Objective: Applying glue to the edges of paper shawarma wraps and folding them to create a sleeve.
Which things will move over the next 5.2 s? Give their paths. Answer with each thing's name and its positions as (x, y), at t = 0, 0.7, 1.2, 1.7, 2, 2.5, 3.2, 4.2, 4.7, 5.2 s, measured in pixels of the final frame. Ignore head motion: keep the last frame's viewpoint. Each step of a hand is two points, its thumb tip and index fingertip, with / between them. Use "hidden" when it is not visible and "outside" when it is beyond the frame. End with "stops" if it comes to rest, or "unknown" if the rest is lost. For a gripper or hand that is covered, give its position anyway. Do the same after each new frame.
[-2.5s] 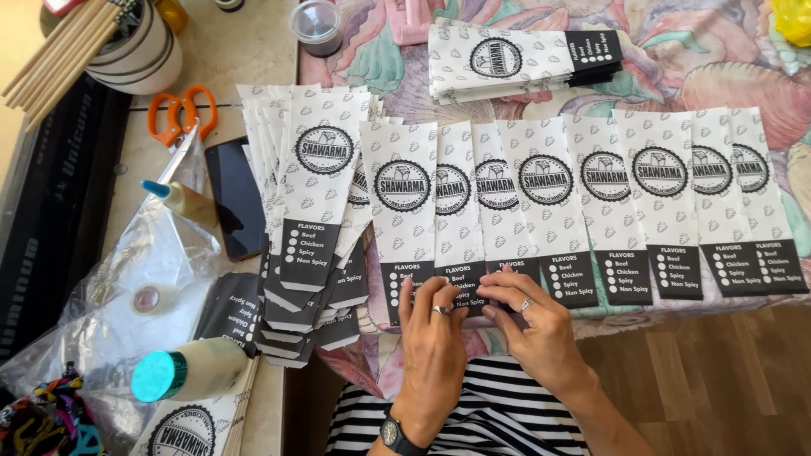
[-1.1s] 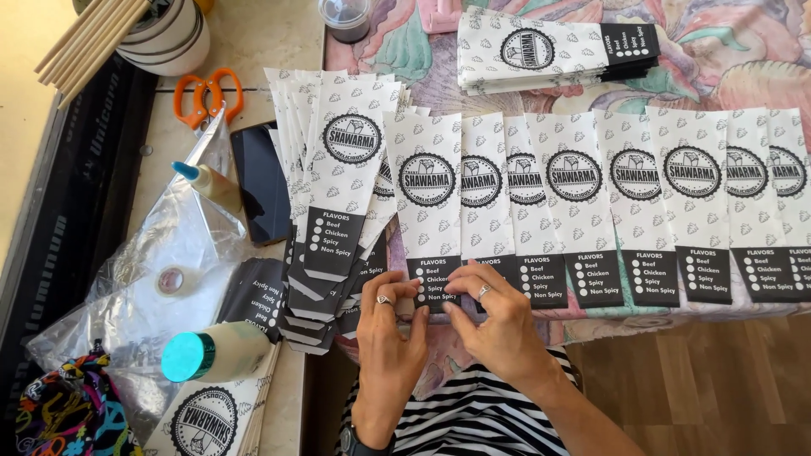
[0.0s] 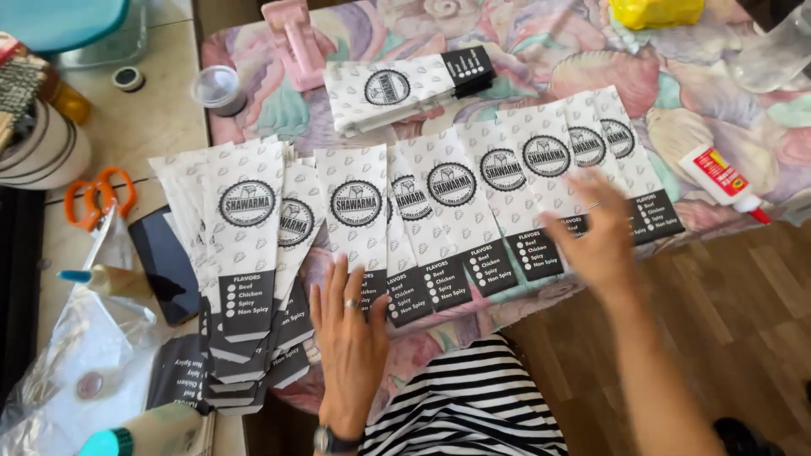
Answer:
bunch of shawarma paper sleeves: (488, 203) (467, 209) (431, 219) (424, 234) (419, 240) (424, 225) (413, 201) (408, 210) (398, 210) (407, 213)
left hand: (386, 298)/(363, 270) (475, 255)/(430, 210) (460, 254)/(419, 213) (416, 231)/(371, 218) (393, 284)/(340, 266) (421, 246)/(383, 233) (438, 242)/(409, 218) (395, 208)/(388, 196) (386, 203)/(386, 200) (391, 206)/(391, 200)
right hand: (542, 216)/(565, 178) (519, 208)/(561, 170) (457, 253)/(473, 205) (465, 230)/(483, 186) (465, 245)/(487, 211) (452, 241)/(480, 200) (472, 221)/(457, 169) (499, 253)/(519, 194) (514, 260)/(526, 257) (484, 291)/(549, 207)

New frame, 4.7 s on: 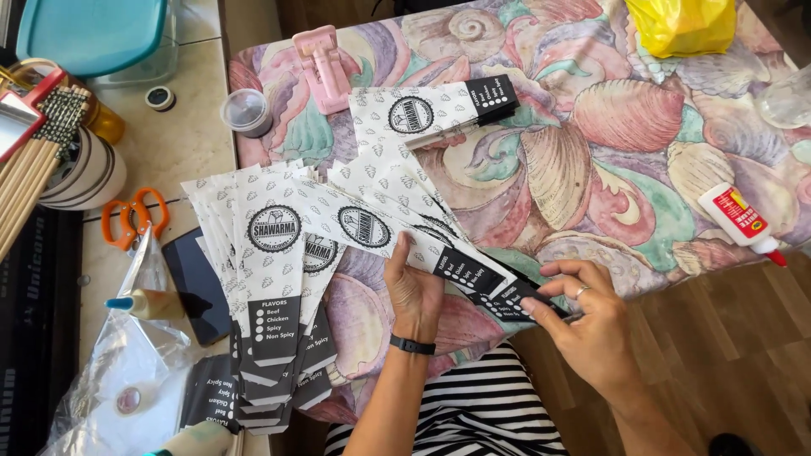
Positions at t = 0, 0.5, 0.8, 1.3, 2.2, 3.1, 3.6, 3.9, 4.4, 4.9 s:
bunch of shawarma paper sleeves: (416, 241) (425, 243) (444, 240) (464, 287) (461, 288) (464, 286) (464, 290) (466, 291) (465, 290) (462, 298)
left hand: (404, 235)/(405, 231) (410, 239)/(409, 230) (497, 268)/(478, 233) (415, 306)/(386, 263) (419, 308)/(391, 268) (417, 310)/(390, 268) (415, 312)/(393, 272) (416, 314)/(393, 273) (416, 311)/(394, 273) (405, 309)/(392, 275)
right hand: (527, 302)/(539, 300) (496, 328)/(564, 251) (506, 283)/(535, 264) (530, 307)/(546, 264) (556, 306)/(568, 298) (574, 280)/(581, 268) (583, 291)/(582, 283) (575, 276)/(581, 271) (565, 277)/(569, 267) (565, 273)/(568, 260)

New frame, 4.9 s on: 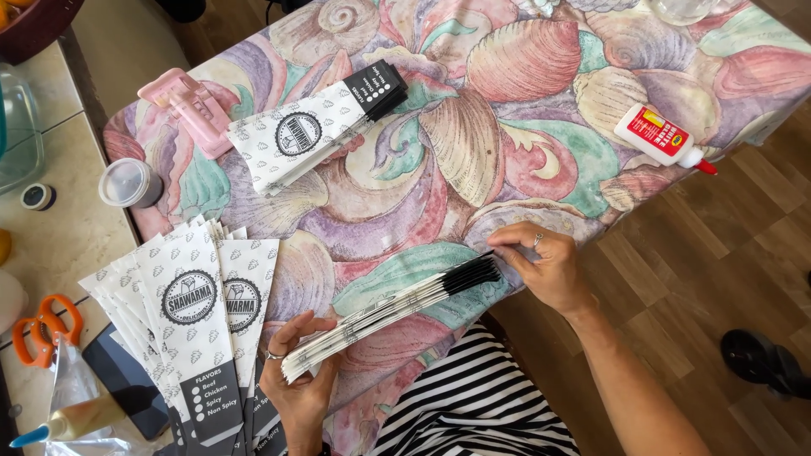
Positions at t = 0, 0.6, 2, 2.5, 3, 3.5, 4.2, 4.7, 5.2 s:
bunch of shawarma paper sleeves: (390, 314) (394, 314) outside outside outside (379, 450) (391, 316) (394, 323) (325, 138)
left hand: (337, 343)/(309, 315) (334, 336)/(312, 321) outside (439, 447)/(429, 453) (374, 441)/outside (342, 409)/(341, 432) (309, 367)/(282, 339) (340, 356)/(320, 332) (252, 167)/(207, 144)
right hand: (493, 254)/(489, 241) (481, 289)/(479, 269) outside (499, 421)/(462, 423) (504, 391)/(483, 382) (489, 359)/(472, 353) (485, 277)/(475, 270) (477, 282)/(470, 268) (412, 86)/(418, 56)

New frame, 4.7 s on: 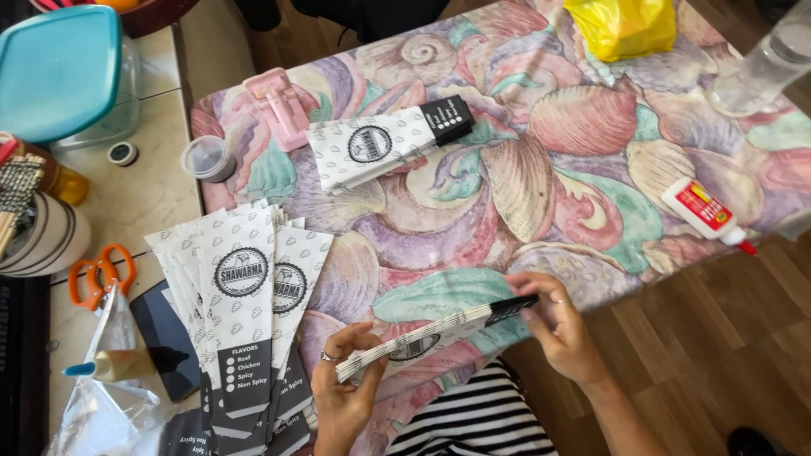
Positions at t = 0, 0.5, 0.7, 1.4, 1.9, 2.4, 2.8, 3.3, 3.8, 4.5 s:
bunch of shawarma paper sleeves: (437, 334) (401, 153) (396, 134) stops
shawarma paper sleeve: (288, 304) (288, 304) (288, 304) (288, 304) (288, 304) (309, 282) (409, 261) (417, 266) (448, 242) (454, 251)
shawarma paper sleeve: (243, 304) (243, 304) (243, 304) (243, 304) (243, 304) (270, 290) (372, 271) (377, 272) (394, 269) (398, 271)
left hand: (383, 355)/(371, 328) (330, 166)/(296, 138) (325, 150)/(305, 132) (409, 357)/(405, 332) (373, 399)/(378, 377) (284, 377)/(265, 333) (399, 363)/(379, 309) (407, 353)/(370, 307) (419, 350)/(432, 323) (488, 342)/(484, 335)
right hand: (522, 310)/(519, 295) (486, 123)/(498, 98) (473, 98)/(480, 78) (445, 329)/(437, 319) (585, 318)/(563, 318) unknown

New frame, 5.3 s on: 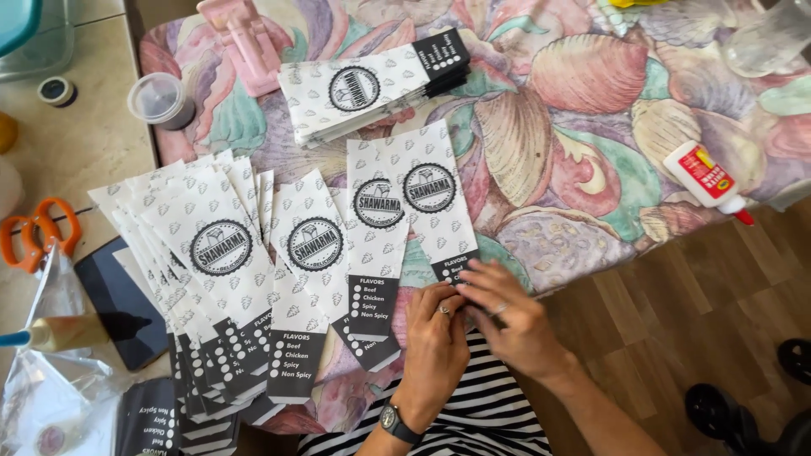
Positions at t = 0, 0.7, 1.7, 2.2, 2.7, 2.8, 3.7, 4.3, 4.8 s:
shawarma paper sleeve: (437, 213) (570, 163) (570, 163) (580, 157) (587, 158) (589, 159) (584, 165) stops
shawarma paper sleeve: (376, 234) (443, 209) (439, 215) (457, 208) (538, 176) stops
shawarma paper sleeve: (328, 270) (328, 270) (328, 270) (328, 270) (328, 270) (328, 270) (398, 224) stops
left hand: (458, 309)/(464, 297) (461, 286)/(457, 253) (468, 304)/(466, 300) (482, 297)/(486, 266) (564, 266)/(568, 235) (565, 268)/(569, 235) (432, 314)/(429, 301) (436, 322)/(434, 317) (423, 320)/(438, 294)
right hand: (472, 302)/(463, 283) (514, 282)/(508, 270) (482, 303)/(484, 297) (585, 253)/(587, 235) (603, 246)/(606, 230) (601, 247)/(605, 232) (444, 334)/(441, 315) (450, 320)/(449, 317) (478, 300)/(468, 298)

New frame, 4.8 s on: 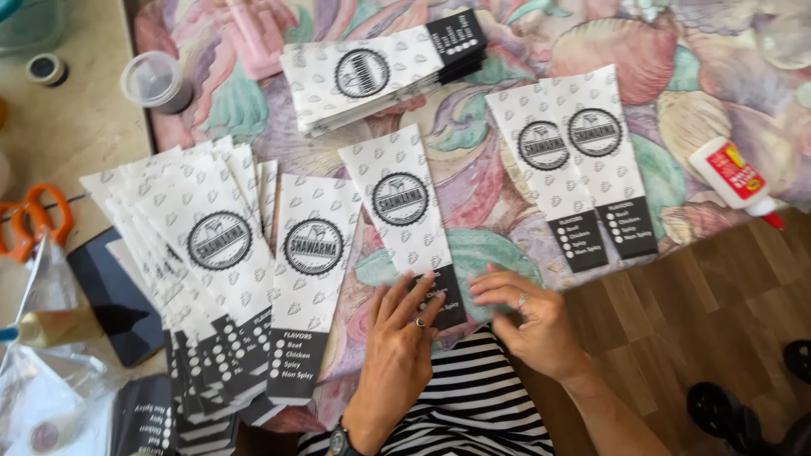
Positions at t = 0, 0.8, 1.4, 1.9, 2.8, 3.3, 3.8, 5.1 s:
shawarma paper sleeve: (409, 227) (504, 195) (495, 200) (495, 200) (495, 200) (501, 195) stops
shawarma paper sleeve: (307, 281) (307, 281) (360, 261) (378, 248) (381, 241) (436, 218) (459, 211) (459, 211)
shawarma paper sleeve: (234, 270) (234, 270) (234, 270) (234, 270) (234, 270) (234, 270) (234, 270) (363, 246)
left hand: (428, 324)/(444, 297) (517, 292)/(525, 257) (369, 290)/(394, 257) (400, 345)/(394, 336) (404, 333)/(410, 333) (467, 314)/(468, 288) (420, 310)/(424, 281) (390, 344)/(385, 341)
right hand: (486, 305)/(476, 303) (577, 266)/(578, 249) (591, 260)/(577, 247) (419, 362)/(414, 343) (433, 330)/(434, 329) (530, 288)/(530, 269) (540, 287)/(540, 273) (405, 340)/(408, 341)

